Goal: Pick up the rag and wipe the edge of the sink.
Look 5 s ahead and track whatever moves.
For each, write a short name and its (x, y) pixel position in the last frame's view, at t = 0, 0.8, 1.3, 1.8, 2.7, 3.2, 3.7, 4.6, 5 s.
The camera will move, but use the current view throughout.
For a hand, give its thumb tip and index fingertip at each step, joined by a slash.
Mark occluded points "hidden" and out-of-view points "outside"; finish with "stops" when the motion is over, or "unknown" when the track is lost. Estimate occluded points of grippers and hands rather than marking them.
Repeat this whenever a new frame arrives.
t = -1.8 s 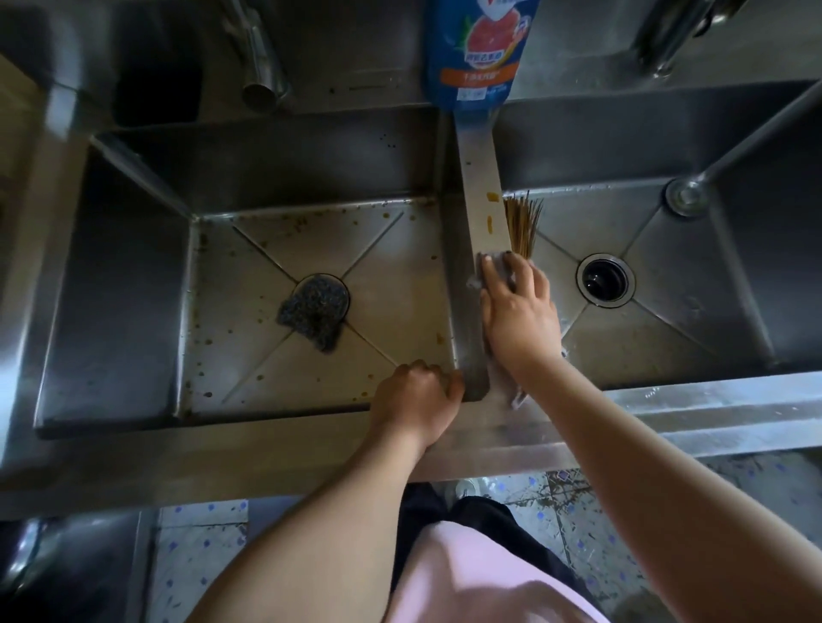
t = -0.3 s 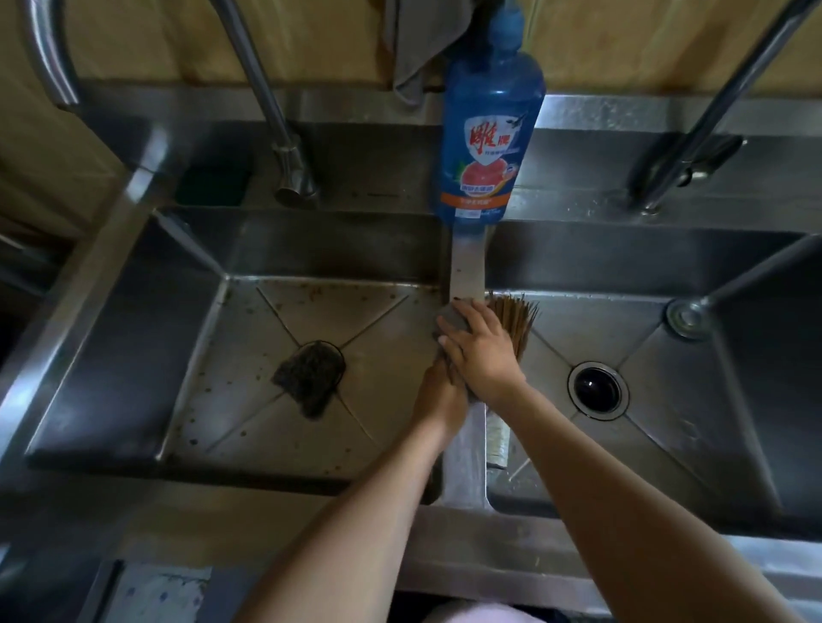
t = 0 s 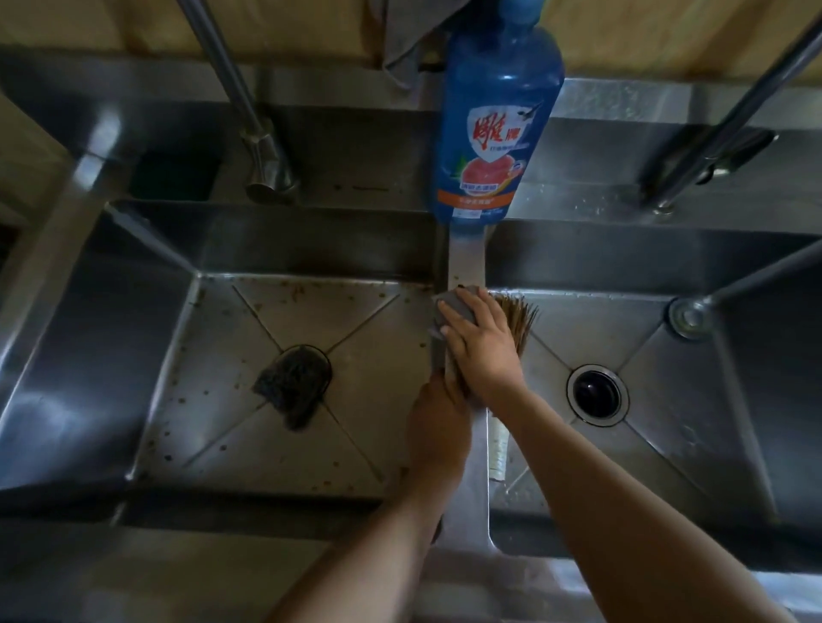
small gray rag: (459, 316) (466, 324) (465, 260) (469, 319) (469, 349) (468, 410) (337, 326) (325, 193) (336, 197)
left hand: (464, 374)/(462, 382) (451, 370)/(448, 383) (445, 374)/(441, 381) (453, 369)/(448, 382) (448, 372)/(446, 386) (366, 400)/(379, 411) (263, 277)/(268, 278) (307, 224)/(306, 195) (314, 240)/(301, 196)
right hand: (445, 322)/(441, 298) (453, 332)/(454, 304) (459, 255)/(464, 230) (457, 323)/(459, 295) (461, 346)/(464, 312) (466, 364)/(465, 335) (336, 285)/(356, 264) (315, 196)/(320, 176) (323, 201)/(332, 185)

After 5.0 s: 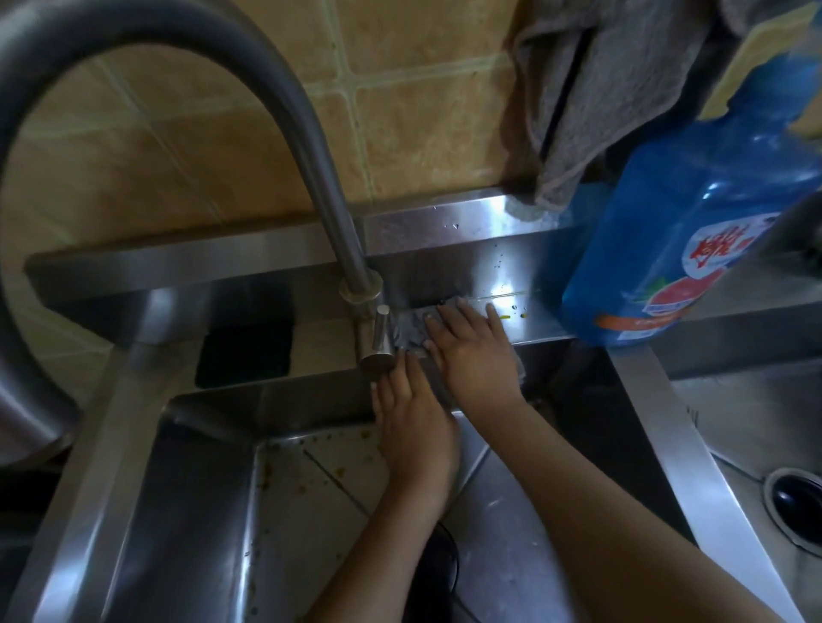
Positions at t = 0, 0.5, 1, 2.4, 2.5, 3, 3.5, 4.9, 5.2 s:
small gray rag: (443, 337) (506, 323) (485, 324) (508, 331) (510, 336) (464, 473) (345, 497) (311, 367) (309, 361)
left hand: (432, 397)/(405, 346) (437, 397)/(403, 344) (446, 405)/(405, 344) (437, 411)/(404, 346) (437, 417)/(409, 354) (372, 494)/(351, 439) (269, 472)/(257, 427) (262, 359)/(268, 324) (258, 356)/(264, 324)
right hand: (431, 345)/(434, 322) (496, 321)/(499, 300) (472, 329)/(477, 306) (498, 354)/(499, 304) (501, 370)/(494, 315) (470, 424)/(452, 390) (351, 458)/(347, 421) (303, 380)/(309, 350) (298, 374)/(299, 345)

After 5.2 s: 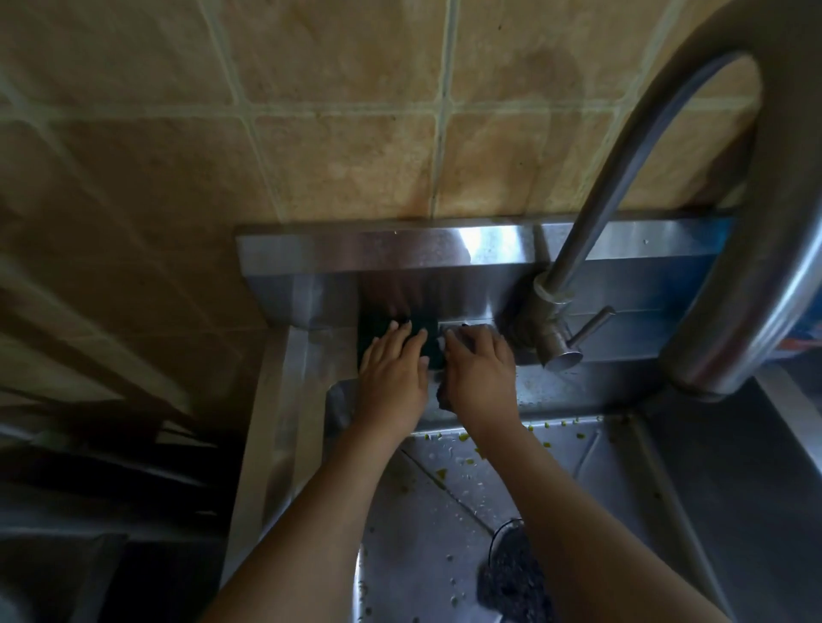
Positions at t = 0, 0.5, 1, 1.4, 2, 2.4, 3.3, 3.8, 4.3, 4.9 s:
small gray rag: (462, 357) (463, 364) (468, 354) (461, 362) (501, 444) (519, 515) (569, 494) (667, 447) (673, 273) (657, 262)
left hand: (420, 348)/(418, 318) (420, 350)/(418, 319) (421, 351)/(419, 320) (420, 352)/(419, 319) (417, 365)/(422, 341) (421, 412)/(405, 370) (455, 414)/(447, 368) (597, 419)/(584, 382) (654, 322)/(627, 279) (629, 312)/(610, 276)
right hand: (451, 369)/(452, 341) (455, 385)/(457, 351) (465, 361)/(471, 335) (447, 375)/(457, 343) (509, 411)/(503, 382) (535, 480)/(534, 442) (585, 445)/(587, 414) (693, 411)/(690, 365) (666, 278)/(666, 243) (668, 273)/(657, 236)

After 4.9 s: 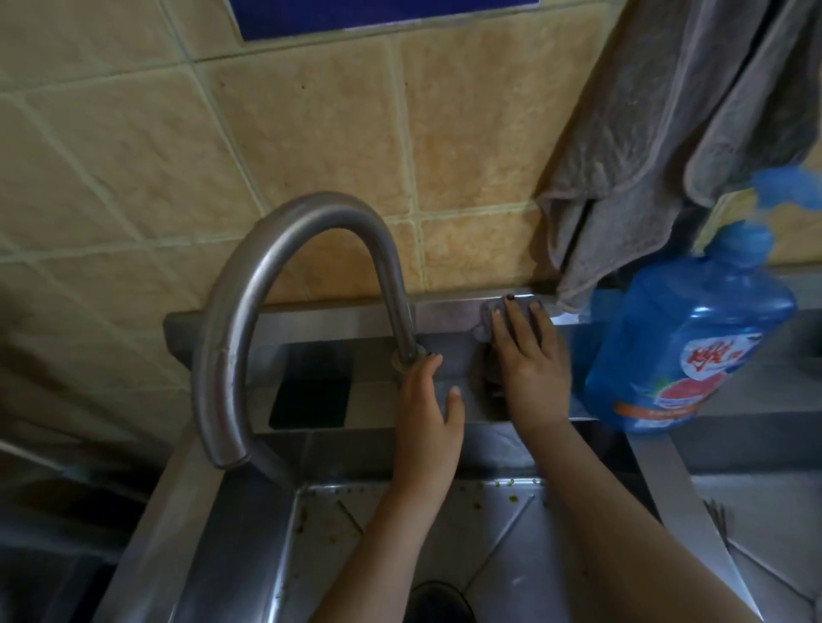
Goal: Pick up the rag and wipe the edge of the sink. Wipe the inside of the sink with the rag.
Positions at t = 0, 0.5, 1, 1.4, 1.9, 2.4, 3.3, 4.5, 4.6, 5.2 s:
small gray rag: (503, 334) (503, 330) (497, 473) (442, 615) outside outside (360, 562) (341, 551) (352, 551) (355, 545)
left hand: (455, 382)/(441, 349) (434, 401)/(423, 365) (415, 493)/(400, 450) outside/(340, 593) outside outside (338, 597)/(322, 562) stops
right hand: (512, 344)/(504, 310) (499, 370)/(496, 321) (499, 469)/(496, 422) (447, 590)/(434, 545) outside/(372, 620) (345, 615)/(332, 574) (356, 560)/(349, 533) (330, 549)/(325, 521) (344, 551)/(337, 525) (346, 544)/(340, 516)

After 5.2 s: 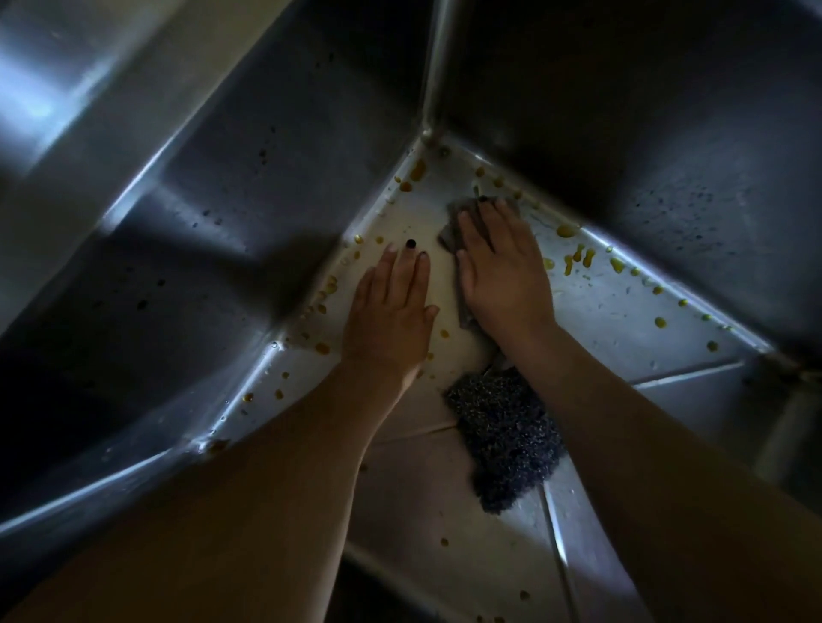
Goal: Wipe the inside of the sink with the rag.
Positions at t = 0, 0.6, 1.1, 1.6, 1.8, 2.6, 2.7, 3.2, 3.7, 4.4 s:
small gray rag: (471, 257) (509, 276) (482, 228) (489, 264) (481, 251) (512, 273) (509, 270) (496, 255) (533, 276) (553, 263)
left hand: (432, 299)/(419, 243) (430, 298)/(418, 242) (428, 297)/(419, 243) (432, 297)/(420, 244) (431, 297)/(420, 245) (434, 295)/(423, 240) (434, 296)/(424, 241) (433, 298)/(427, 240) (489, 258)/(511, 210) (501, 276)/(524, 231)
right hand: (464, 247)/(469, 209) (502, 270)/(510, 232) (469, 210)/(475, 171) (477, 259)/(488, 213) (475, 245)/(487, 200) (500, 272)/(497, 225) (496, 267)/(494, 218) (481, 254)/(494, 203) (532, 262)/(577, 229) (548, 252)/(587, 220)

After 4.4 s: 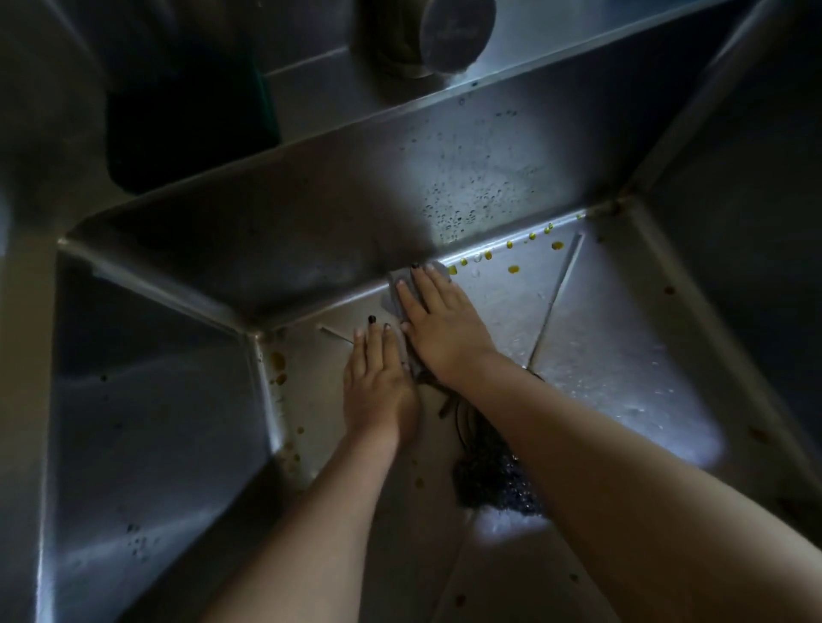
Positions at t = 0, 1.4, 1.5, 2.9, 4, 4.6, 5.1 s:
small gray rag: (415, 315) (468, 312) (485, 311) (546, 316) (566, 301) (614, 320) (614, 296)
left hand: (398, 356)/(380, 316) (397, 355)/(380, 316) (398, 354)/(379, 316) (497, 302)/(473, 270) (499, 311)/(470, 276) (502, 311)/(472, 274) (567, 305)/(509, 263)
right hand: (404, 314)/(402, 271) (460, 303)/(453, 267) (476, 306)/(472, 269) (531, 324)/(530, 288) (557, 300)/(558, 270) (604, 311)/(608, 278) (598, 293)/(597, 260)

